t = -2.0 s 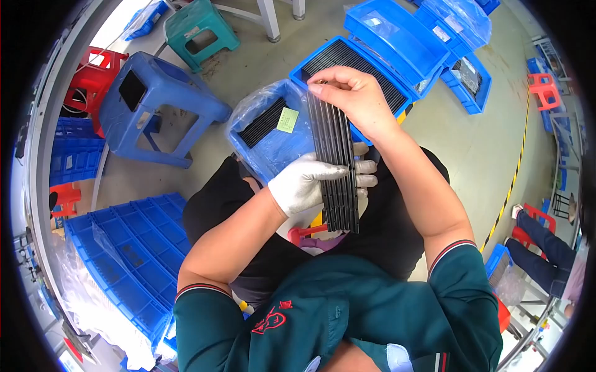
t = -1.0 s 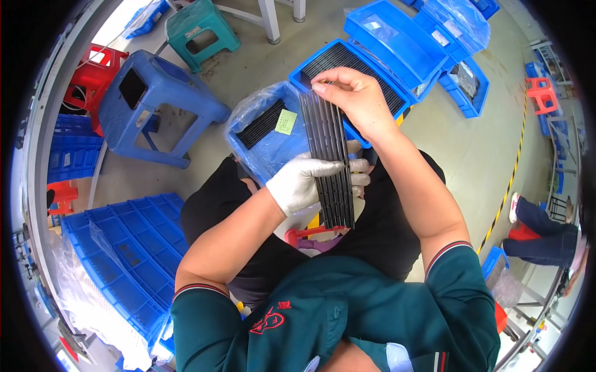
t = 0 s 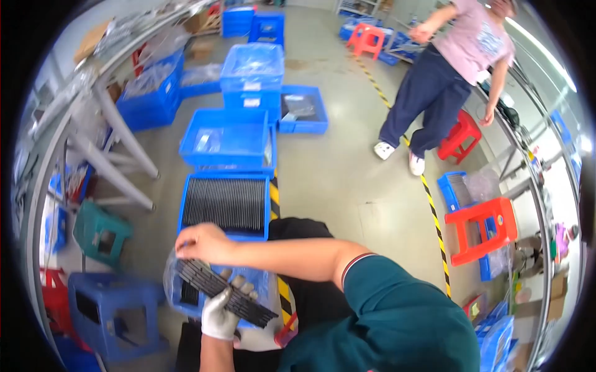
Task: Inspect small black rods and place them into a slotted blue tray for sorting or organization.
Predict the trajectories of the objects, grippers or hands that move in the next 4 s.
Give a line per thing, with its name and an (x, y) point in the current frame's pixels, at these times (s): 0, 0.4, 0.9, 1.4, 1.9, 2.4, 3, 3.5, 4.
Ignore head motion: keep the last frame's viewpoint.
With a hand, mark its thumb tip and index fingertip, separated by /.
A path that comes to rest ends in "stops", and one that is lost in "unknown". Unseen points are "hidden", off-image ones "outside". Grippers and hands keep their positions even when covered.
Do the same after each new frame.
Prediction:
bundle of black rods: (224, 293) (227, 288) (226, 283) (217, 283) (210, 289) (210, 287) (187, 285) (188, 287) (197, 284)
thin metal pick: (190, 223) (198, 206) hidden hidden hidden hidden hidden hidden hidden
thin metal pick: hidden hidden hidden hidden hidden hidden (192, 255) (190, 261) (187, 266)
left hand: (226, 292)/(226, 270) (231, 290)/(229, 270) (229, 283)/(228, 266) (219, 287)/(220, 265) (214, 290)/(213, 268) (216, 285)/(214, 264) (187, 278)/(185, 262) (193, 281)/(191, 262) (201, 280)/(202, 262)
right hand: (179, 255)/(181, 250) (202, 198)/(202, 198) (351, 83)/(343, 80) (334, 58)/(326, 69) (278, 82)/(270, 88) (228, 196)/(227, 194) (181, 245)/(176, 241) (176, 242)/(179, 239) (189, 264)/(187, 259)

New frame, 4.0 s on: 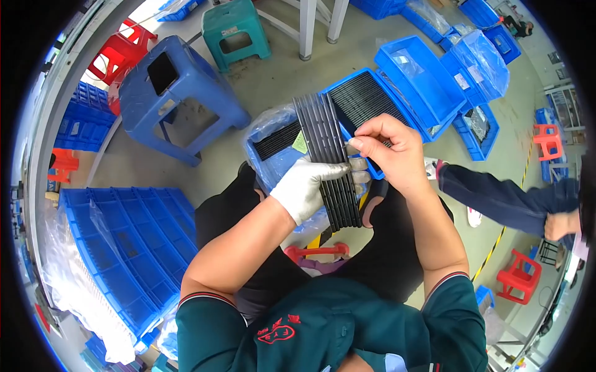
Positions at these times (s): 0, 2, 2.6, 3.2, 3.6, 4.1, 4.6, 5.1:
thin metal pick: (349, 141) (339, 139) (331, 145) (341, 140) (332, 145) (333, 143) (343, 135) (340, 135)
right hand: (354, 142)/(359, 136) (346, 142)/(347, 136) (340, 147)/(337, 142) (347, 142)/(348, 136) (339, 144)/(339, 140) (341, 146)/(340, 138) (351, 136)/(352, 130) (353, 131)/(354, 123)

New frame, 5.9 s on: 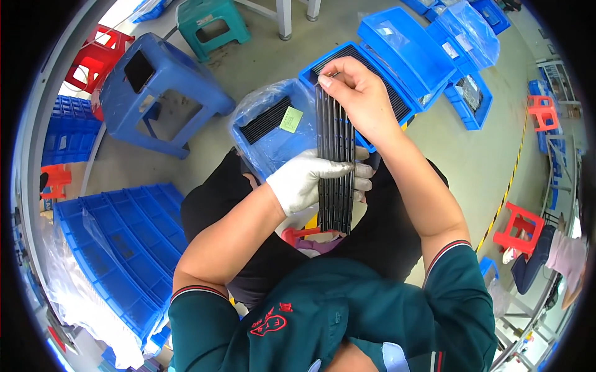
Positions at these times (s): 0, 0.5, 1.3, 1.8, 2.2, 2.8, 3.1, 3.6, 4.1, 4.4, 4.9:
bundle of black rods: (335, 158) (337, 157) (323, 141) (322, 138) (321, 138) (322, 137) (320, 134) (320, 137) (318, 134) (315, 131) (290, 118)
thin metal pick: (326, 77) (328, 78) (320, 118) (321, 122) (320, 117) (314, 124) (315, 125) (307, 121) (309, 119) (317, 112) (323, 120)
left hand: (348, 164)/(363, 153) (349, 164)/(363, 152) (335, 141)/(347, 129) (333, 138)/(342, 126) (332, 135)/(344, 124) (331, 137)/(339, 124) (331, 132)/(338, 122) (330, 135)/(338, 125) (328, 128)/(336, 121) (321, 121)/(331, 113) (290, 94)/(305, 88)
right hand: (323, 82)/(324, 78) (327, 81)/(328, 76) (327, 123)/(327, 115) (329, 122)/(327, 114) (327, 118)/(326, 110) (323, 126)/(323, 120) (324, 125)/(325, 118) (315, 122)/(314, 115) (318, 123)/(316, 114) (326, 114)/(327, 108) (335, 117)/(333, 110)

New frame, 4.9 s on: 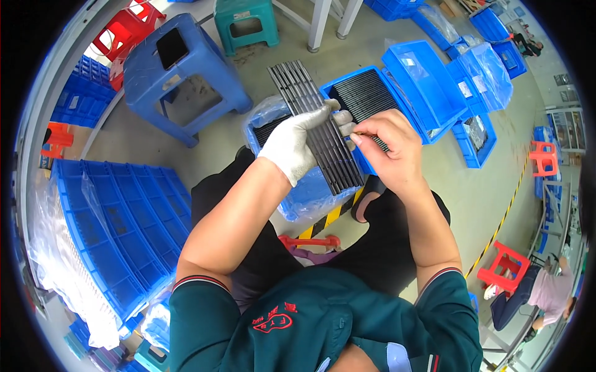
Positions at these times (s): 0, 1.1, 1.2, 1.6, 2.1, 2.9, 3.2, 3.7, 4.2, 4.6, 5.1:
thin metal pick: (349, 136) (338, 141) (333, 146) (341, 138) (325, 147) (335, 138) (333, 140) (332, 141) (329, 145) (330, 143) (325, 146)
right hand: (359, 135)/(361, 129) (346, 142)/(348, 137) (342, 146)/(343, 141) (350, 141)/(350, 135) (337, 147)/(337, 143) (342, 140)/(344, 134) (340, 144)/(342, 139) (340, 143)/(342, 137) (336, 147)/(339, 140) stops

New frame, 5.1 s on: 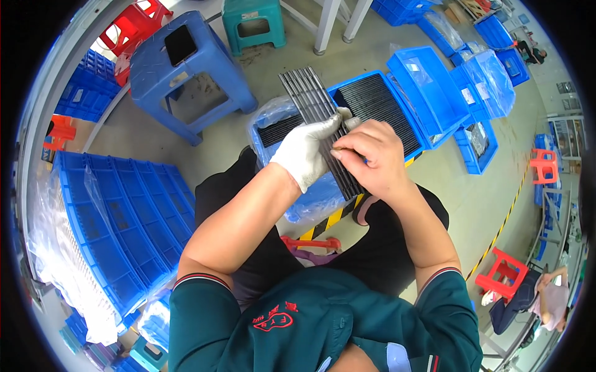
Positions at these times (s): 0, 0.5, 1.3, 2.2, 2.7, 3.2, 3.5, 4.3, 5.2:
bundle of black rods: (322, 133) (325, 135) (322, 132) (368, 156) (385, 152) (399, 148) (399, 148) hidden hidden
thin metal pick: (332, 149) (337, 148) hidden hidden (445, 218) (447, 219) (446, 219) (443, 221) (435, 225)
left hand: (335, 114)/(345, 112) (334, 116)/(346, 114) (342, 151)/(347, 153) (378, 160)/(374, 157) (385, 150)/(379, 151) (395, 145)/(392, 140) (391, 147)/(393, 139) (373, 171)/(393, 153) (370, 168)/(391, 153)
right hand: (345, 151)/(346, 144) (344, 151)/(347, 145) (341, 185)/(347, 177) (427, 241)/(432, 234) (451, 234)/(452, 221) (454, 236)/(454, 222) (453, 236)/(453, 223) (448, 232)/(448, 223) (440, 237)/(442, 225)

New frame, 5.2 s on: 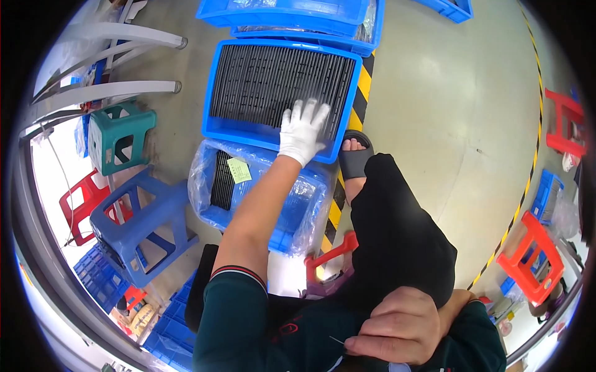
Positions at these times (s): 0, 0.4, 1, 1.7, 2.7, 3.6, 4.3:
thin metal pick: (339, 341) (332, 342) (325, 342) (336, 338) (283, 323) (289, 321) (292, 327)
left hand: (322, 143)/(327, 106) (328, 138)/(333, 112) (333, 135)/(334, 110) (339, 157)/(329, 141) (234, 188)/(229, 182) (240, 184)/(240, 185) (231, 188)/(232, 187)
right hand: (356, 349)/(352, 340) (348, 350)/(343, 343) (341, 348)/(335, 341) (342, 345)/(344, 338) (281, 326)/(295, 322) (290, 325)/(300, 320) (295, 335)/(300, 323)

